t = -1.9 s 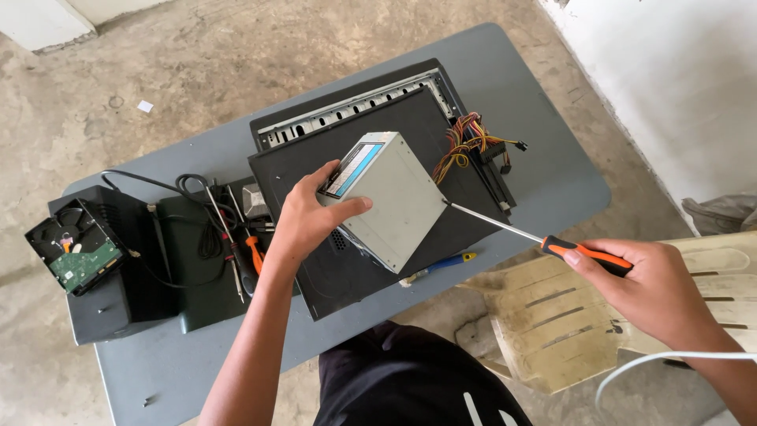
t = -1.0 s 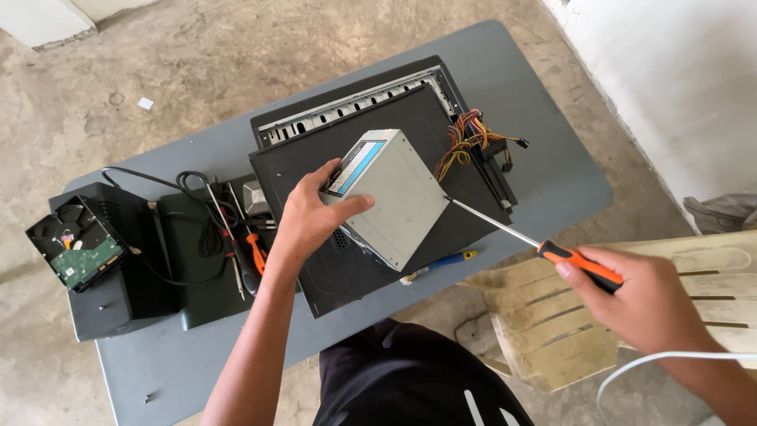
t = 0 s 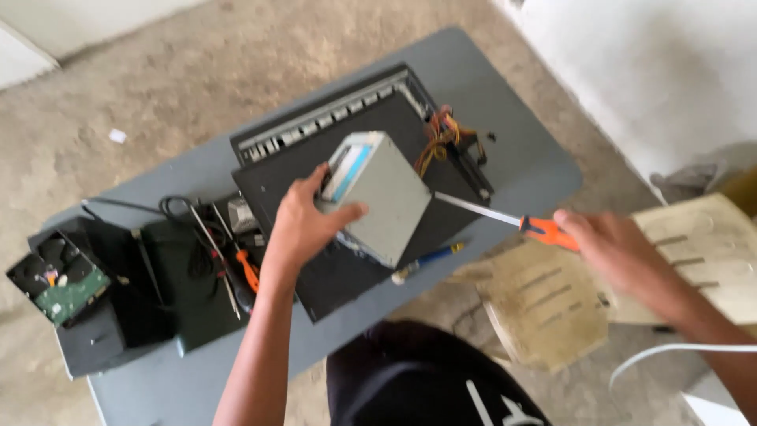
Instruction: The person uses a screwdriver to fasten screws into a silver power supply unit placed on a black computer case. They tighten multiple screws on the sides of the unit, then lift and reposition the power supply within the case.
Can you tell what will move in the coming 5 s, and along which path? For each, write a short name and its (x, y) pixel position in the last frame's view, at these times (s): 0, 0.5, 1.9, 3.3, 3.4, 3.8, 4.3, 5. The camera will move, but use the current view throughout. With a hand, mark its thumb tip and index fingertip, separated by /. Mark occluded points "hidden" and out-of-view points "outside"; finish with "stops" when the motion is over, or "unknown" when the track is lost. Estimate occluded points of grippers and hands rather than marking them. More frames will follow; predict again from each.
long orange and black screwdriver: (520, 222) (520, 212) (506, 218) (520, 185) (518, 188) (516, 198) (519, 184) (514, 183)
right hand: (559, 214)/(582, 256) (543, 232)/(547, 207) (529, 244)/(534, 228) (547, 203)/(540, 176) (545, 207)/(543, 176) (549, 186)/(585, 222) (543, 178)/(537, 192) (550, 215)/(537, 161)

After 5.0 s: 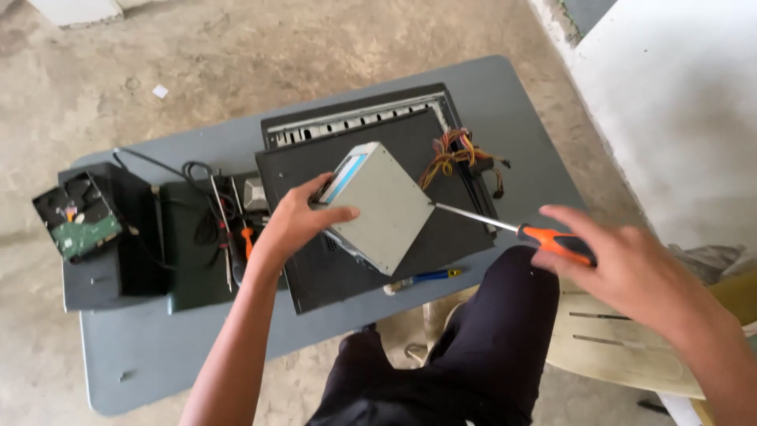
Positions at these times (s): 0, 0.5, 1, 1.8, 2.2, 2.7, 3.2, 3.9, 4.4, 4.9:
silver power supply unit: (377, 207) (378, 208) (378, 207) (376, 208) (373, 207) (372, 205) (379, 209) (360, 212) (364, 220) (364, 220)
long orange and black screwdriver: (517, 230) (528, 225) (525, 218) (531, 199) (527, 199) (522, 204) (526, 208) (517, 214) (522, 215) (588, 238)
left hand: (355, 211)/(330, 175) (361, 215)/(331, 177) (357, 214)/(329, 180) (354, 215)/(323, 181) (352, 216)/(321, 186) (349, 203)/(319, 184) (363, 213)/(326, 183) (349, 220)/(316, 212) (314, 203)/(306, 199) (403, 187)/(406, 177)
right hand: (543, 270)/(544, 214) (540, 260)/(550, 207) (544, 255)/(544, 206) (560, 210)/(574, 164) (558, 188)/(561, 187) (556, 208)/(551, 187) (552, 219)/(551, 189) (489, 226)/(489, 252) (498, 216)/(494, 231) (567, 234)/(546, 246)

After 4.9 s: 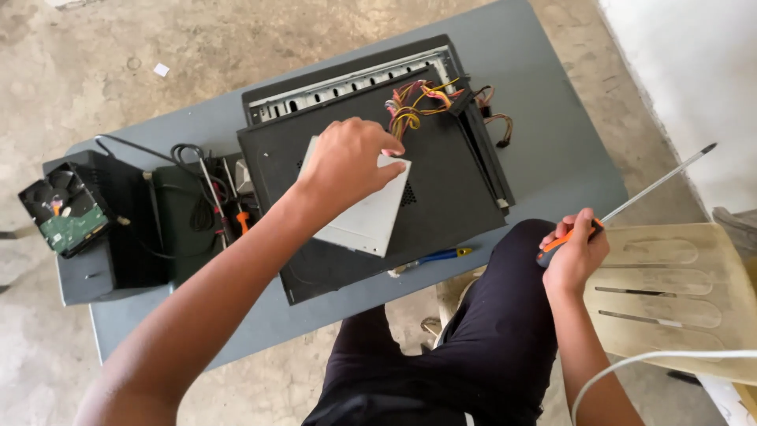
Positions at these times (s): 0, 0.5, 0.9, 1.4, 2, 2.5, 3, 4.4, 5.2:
long orange and black screwdriver: (615, 213) (606, 212) (605, 210) (601, 211) (600, 209) (595, 206) (596, 205) (588, 205) (584, 208)
left hand: (395, 165)/(398, 153) (391, 165)/(386, 165) (391, 166)/(382, 159) (370, 155)/(372, 149) (378, 174)/(345, 121) (365, 195)/(318, 172) (359, 197)/(314, 173) (336, 182)/(312, 141) (366, 169)/(366, 170)
right hand: (590, 210)/(564, 223) (582, 211)/(560, 224) (579, 211)/(558, 225) (575, 212)/(556, 226) (573, 213)/(554, 226) (569, 211)/(550, 225) (569, 211)/(551, 226) (560, 215)/(549, 227) (557, 214)/(545, 226)

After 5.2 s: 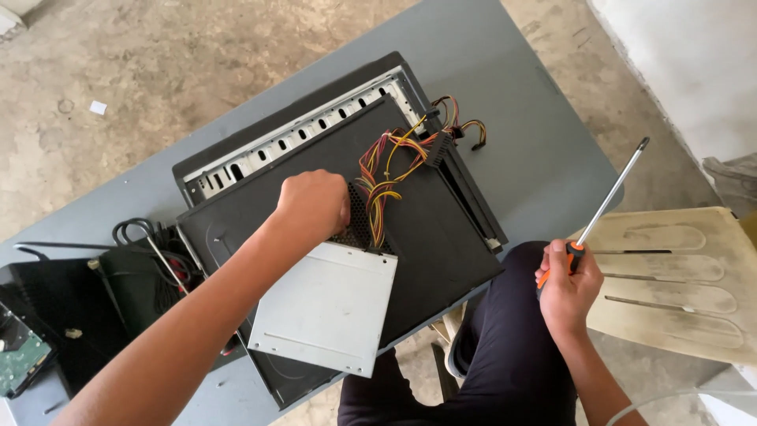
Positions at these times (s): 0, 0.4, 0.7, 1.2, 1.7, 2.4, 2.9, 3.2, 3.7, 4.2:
long orange and black screwdriver: (588, 230) (589, 229) (589, 231) (589, 230) (590, 230) (482, 212) (414, 186) (377, 185) (373, 172) (376, 171)
left hand: (338, 222)/(339, 224) (331, 221)/(325, 226) (330, 222)/(330, 226) (335, 227)/(338, 226) (335, 224)/(337, 224) (360, 228)/(314, 153) (360, 213)/(355, 192) (351, 213)/(361, 209) (346, 214)/(356, 211) (328, 196)/(349, 182)
right hand: (558, 240)/(546, 253) (559, 241)/(546, 254) (559, 241)/(546, 256) (558, 243)/(547, 256) (559, 241)/(547, 255) (505, 236)/(520, 195) (424, 186)/(439, 148) (363, 204)/(366, 166) (358, 185)/(362, 151) (368, 174)/(377, 130)

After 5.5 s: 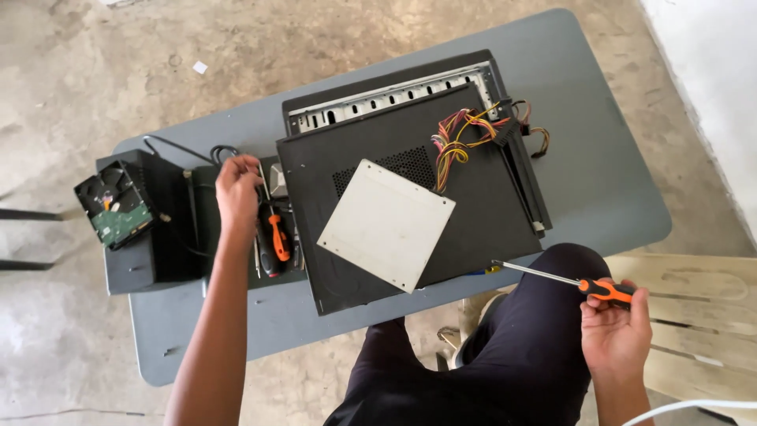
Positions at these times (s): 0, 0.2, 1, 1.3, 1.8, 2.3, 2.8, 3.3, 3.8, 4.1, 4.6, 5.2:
silver power supply unit: (387, 225) (387, 225) (383, 233) (387, 237) (386, 228) (381, 223) (383, 225) (409, 211) (417, 214) (416, 214) (420, 206) (423, 194)
long orange and black screwdriver: (574, 283) (568, 280) (630, 222) (594, 211) (540, 178) stops
left hand: (254, 182)/(258, 166) (275, 214)/(279, 206) (370, 256)/(326, 227) (371, 259)/(327, 226) (412, 308)/(308, 233) (410, 289)/(326, 231) (409, 288)/(325, 233) (371, 210)/(350, 194) (400, 219)/(368, 202) (402, 218)/(373, 206) (385, 210)/(365, 178) (394, 216)/(367, 183)
right hand: (643, 289)/(624, 285) (638, 287)/(621, 282) (621, 229)/(621, 222) (582, 234)/(587, 213) (477, 248)/(475, 225) (393, 296)/(392, 211) (398, 288)/(387, 219) (462, 226)/(493, 193) (431, 239)/(462, 207) (453, 228)/(471, 195) (434, 225)/(465, 186) (461, 205)/(483, 167)

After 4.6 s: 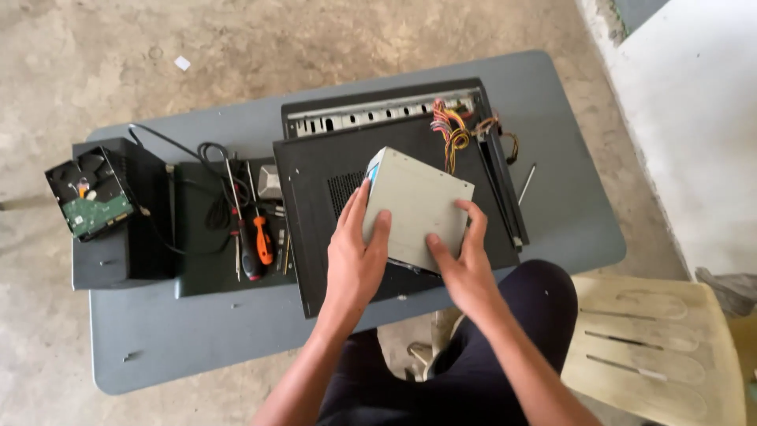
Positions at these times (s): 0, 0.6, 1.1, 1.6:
left hand: (386, 211)/(364, 182) (389, 220)/(363, 187) (403, 238)/(363, 191) (408, 228)/(368, 202)
right hand: (427, 231)/(456, 196) (453, 213)/(473, 180) (461, 218)/(477, 185) (462, 208)/(477, 172)

